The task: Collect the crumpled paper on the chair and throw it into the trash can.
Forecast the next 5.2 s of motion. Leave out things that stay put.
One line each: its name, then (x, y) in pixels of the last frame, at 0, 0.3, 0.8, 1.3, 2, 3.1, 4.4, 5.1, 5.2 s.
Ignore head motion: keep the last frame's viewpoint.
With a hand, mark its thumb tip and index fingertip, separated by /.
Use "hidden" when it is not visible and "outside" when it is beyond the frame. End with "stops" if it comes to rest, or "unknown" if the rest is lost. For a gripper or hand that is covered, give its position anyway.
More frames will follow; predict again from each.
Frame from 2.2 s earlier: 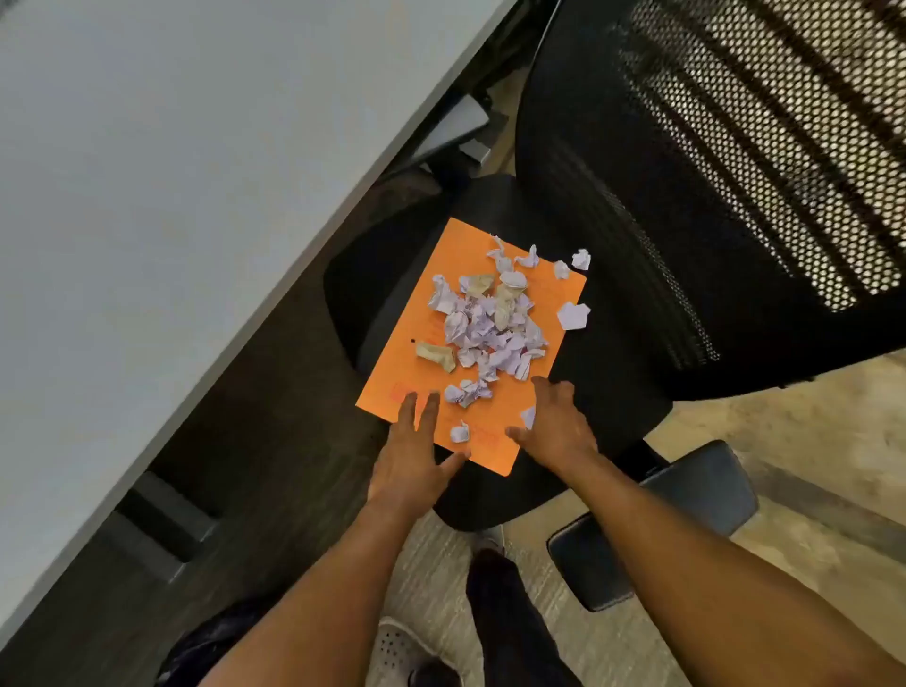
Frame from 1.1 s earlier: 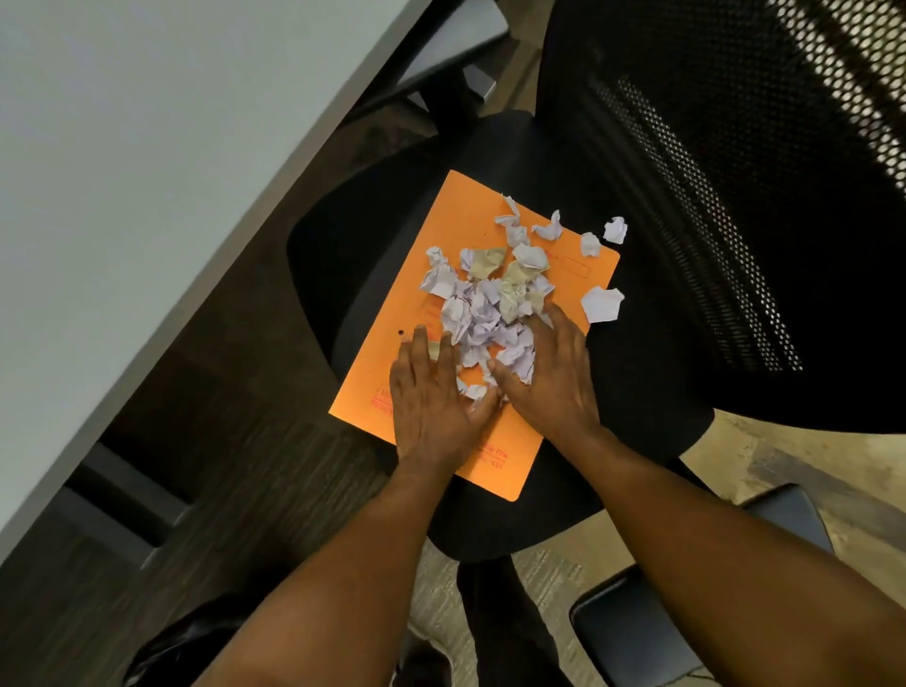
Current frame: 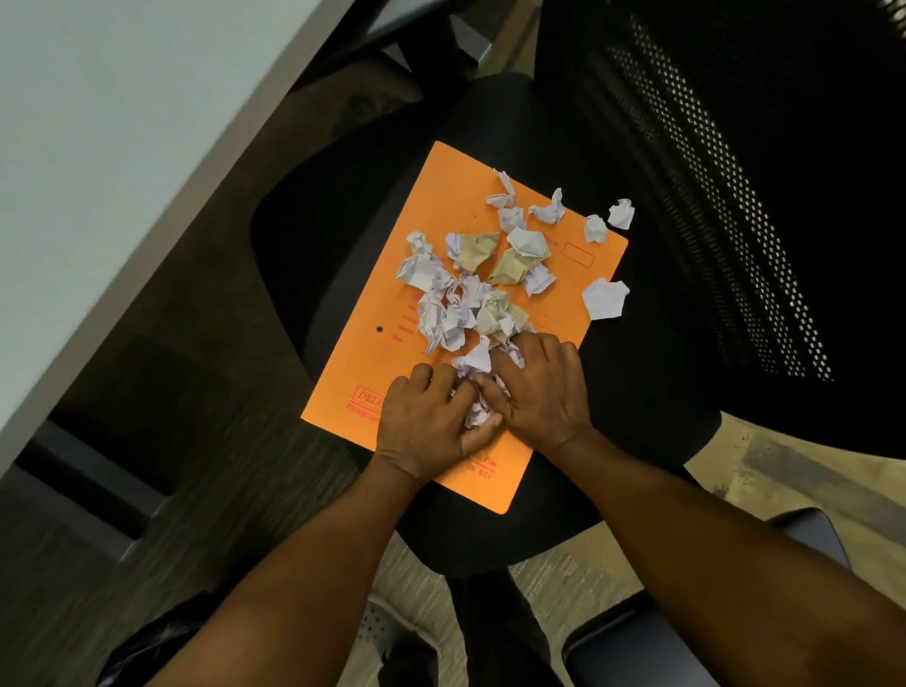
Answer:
handful of crumpled paper: (450, 399) (448, 400) (458, 380) (458, 382) (162, 594) outside hidden hidden hidden
handful of crumpled paper: (515, 363) (516, 359) (555, 337) (549, 341) (155, 530) outside hidden hidden hidden
left hand: (489, 401)/(459, 387) (483, 398)/(466, 398) (491, 374)/(467, 342) (489, 372)/(473, 382) (163, 566)/(171, 583) outside (271, 552)/(254, 503) (494, 358)/(468, 266) (483, 350)/(465, 290)
right hand: (485, 366)/(500, 353) (497, 342)/(511, 343) (544, 307)/(553, 327) (535, 310)/(538, 337) (165, 479)/(169, 523) outside (277, 510)/(311, 427) (482, 318)/(507, 260) (488, 321)/(501, 281)

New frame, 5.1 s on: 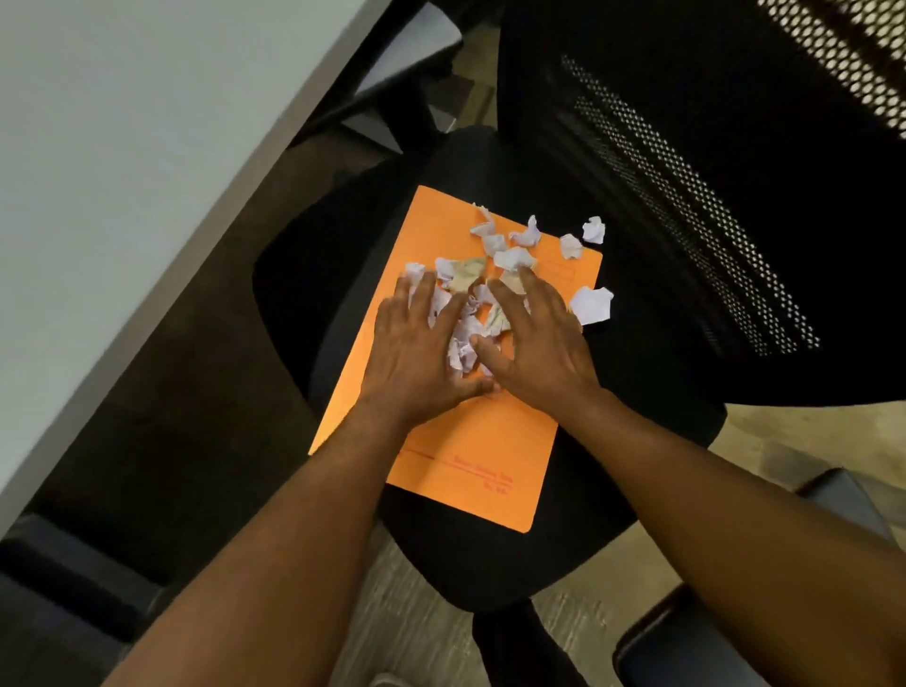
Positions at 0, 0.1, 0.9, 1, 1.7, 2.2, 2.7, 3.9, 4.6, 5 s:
handful of crumpled paper: (442, 323) (443, 333) (416, 369) (414, 370) (244, 490) outside outside hidden hidden hidden
handful of crumpled paper: (507, 309) (507, 314) (504, 344) (501, 348) (395, 384) outside outside hidden hidden hidden
left hand: (495, 372)/(460, 289) (484, 366)/(459, 312) (448, 342)/(426, 376) (441, 336)/(425, 375) (238, 448)/(254, 517) outside outside outside (431, 428)/(387, 369) (481, 329)/(412, 251)
right hand: (479, 335)/(495, 279) (485, 338)/(493, 300) (488, 355)/(481, 329) (484, 359)/(481, 348) (362, 397)/(364, 406) outside outside outside (486, 363)/(526, 301) (550, 266)/(588, 218)

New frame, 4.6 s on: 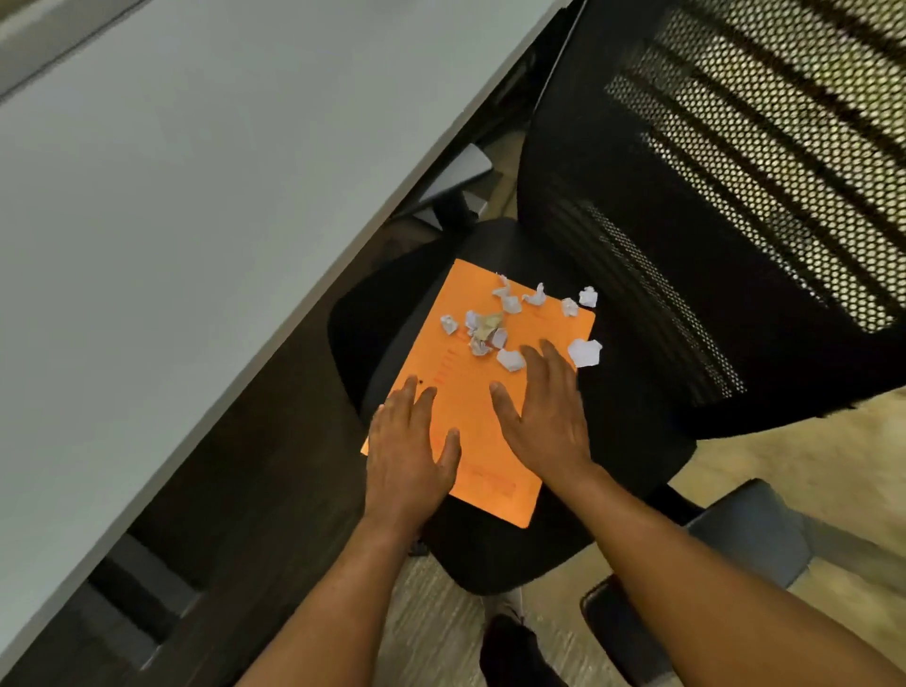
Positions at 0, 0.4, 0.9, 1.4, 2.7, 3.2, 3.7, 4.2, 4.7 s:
handful of crumpled paper: (486, 333) (486, 333) (491, 335) (492, 338) (479, 358) (429, 383) (216, 606) outside outside
handful of crumpled paper: (551, 300) (551, 300) (547, 300) (538, 296) (581, 342) (498, 361) (253, 572) outside outside
left hand: (455, 429)/(426, 386) (496, 364)/(448, 306) (520, 346)/(479, 293) (518, 340)/(486, 295) (496, 363)/(485, 357) (449, 356)/(441, 391) (212, 568)/(232, 608) outside outside
right hand: (496, 384)/(527, 343) (549, 321)/(580, 288) (543, 306)/(559, 282) (516, 301)/(543, 261) (570, 339)/(579, 347) (470, 335)/(489, 364) (202, 563)/(249, 583) outside outside

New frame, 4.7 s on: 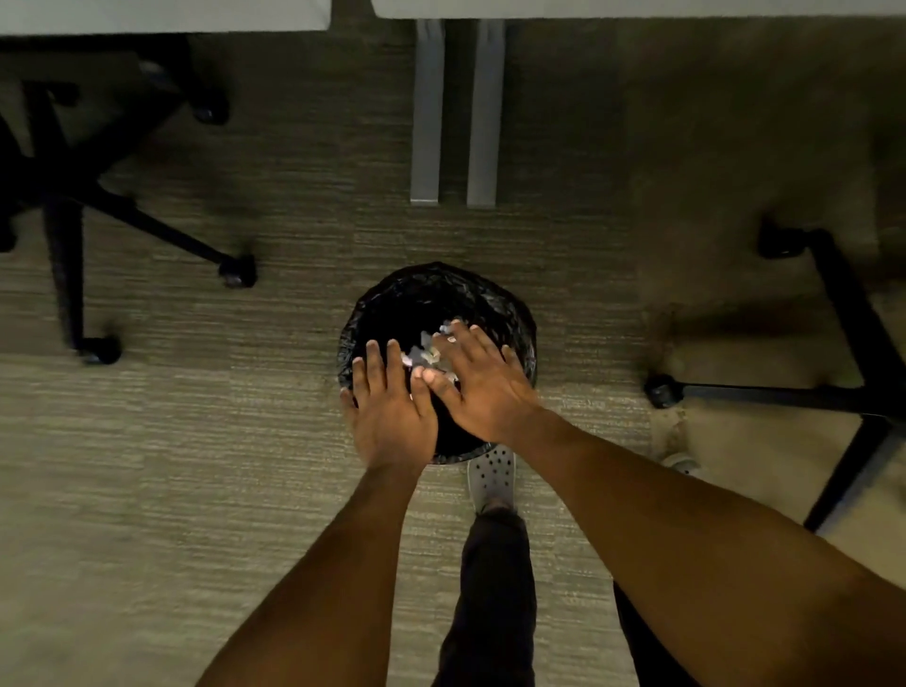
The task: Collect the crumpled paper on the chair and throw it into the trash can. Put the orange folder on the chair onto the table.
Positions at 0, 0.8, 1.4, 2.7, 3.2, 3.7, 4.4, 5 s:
left hand: (412, 375)/(386, 343) (535, 393)/(505, 357) outside outside unknown
right hand: (428, 373)/(437, 333) (556, 364)/(545, 346) outside outside unknown

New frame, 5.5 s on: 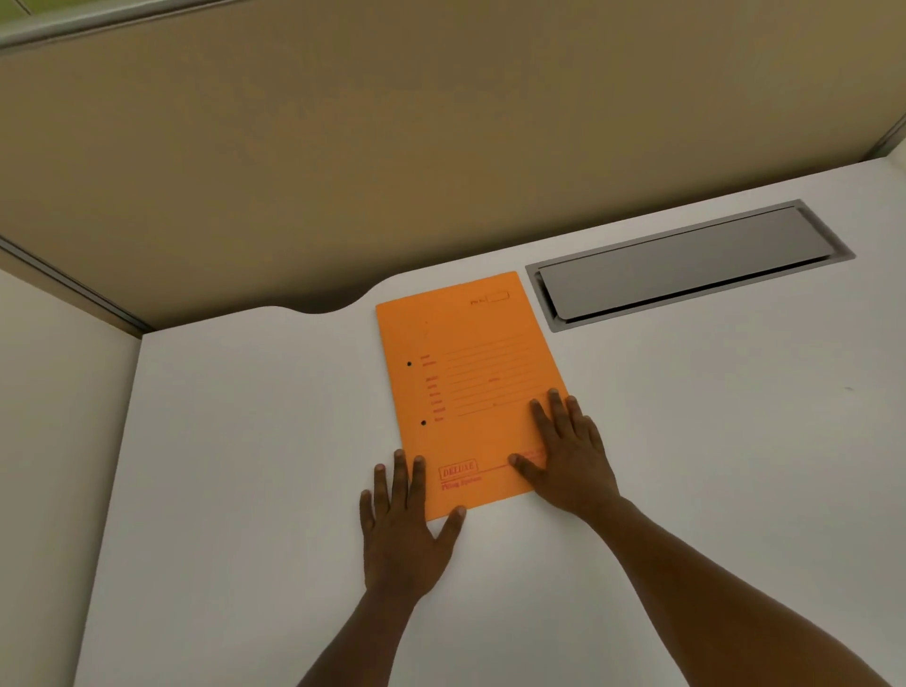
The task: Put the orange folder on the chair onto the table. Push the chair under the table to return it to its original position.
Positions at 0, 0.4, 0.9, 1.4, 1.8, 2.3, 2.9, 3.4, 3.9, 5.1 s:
orange folder: (471, 388) (470, 366) (476, 370) stops
left hand: (459, 509)/(414, 460) (454, 480)/(410, 433) (444, 557)/(400, 486) outside outside unknown
right hand: (517, 455)/(543, 394) (507, 429)/(536, 374) (517, 531)/(545, 444) outside outside unknown

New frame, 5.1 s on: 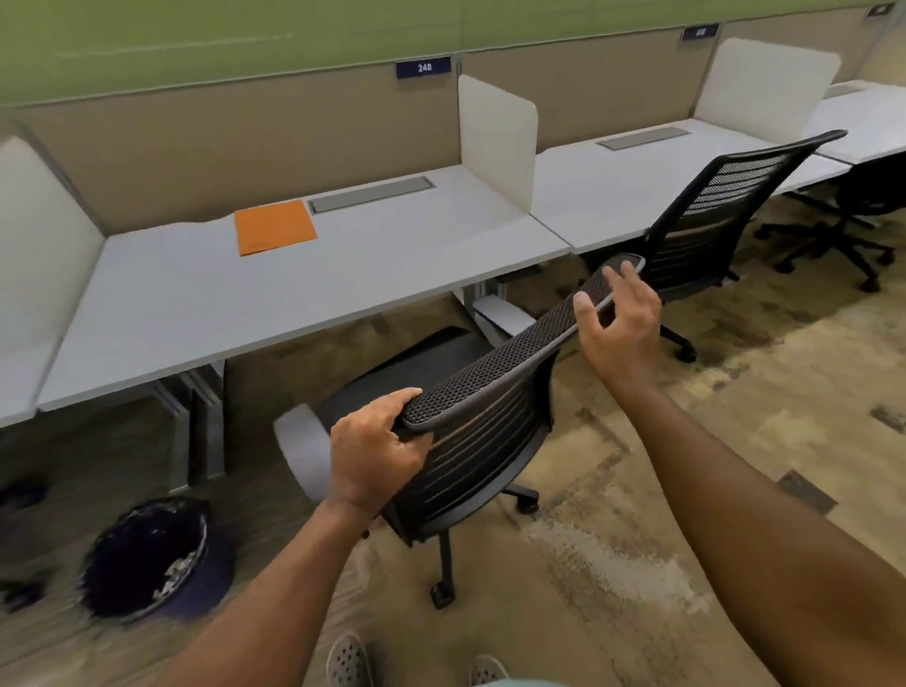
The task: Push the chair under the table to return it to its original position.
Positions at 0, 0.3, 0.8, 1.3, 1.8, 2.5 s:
black mesh office chair: (467, 425) (433, 437) (383, 427) (341, 377) (294, 324) (252, 299)
left hand: (426, 420)/(421, 390) (304, 448)/(312, 407) (197, 467)/(209, 406) (161, 388)/(157, 335) (191, 310)/(114, 267) (169, 259)/(119, 240)
right hand: (582, 296)/(605, 273) (606, 268)/(586, 294) (549, 257)/(517, 292) (478, 212)/(470, 228) (379, 198)/(407, 189) (325, 215)/(362, 203)

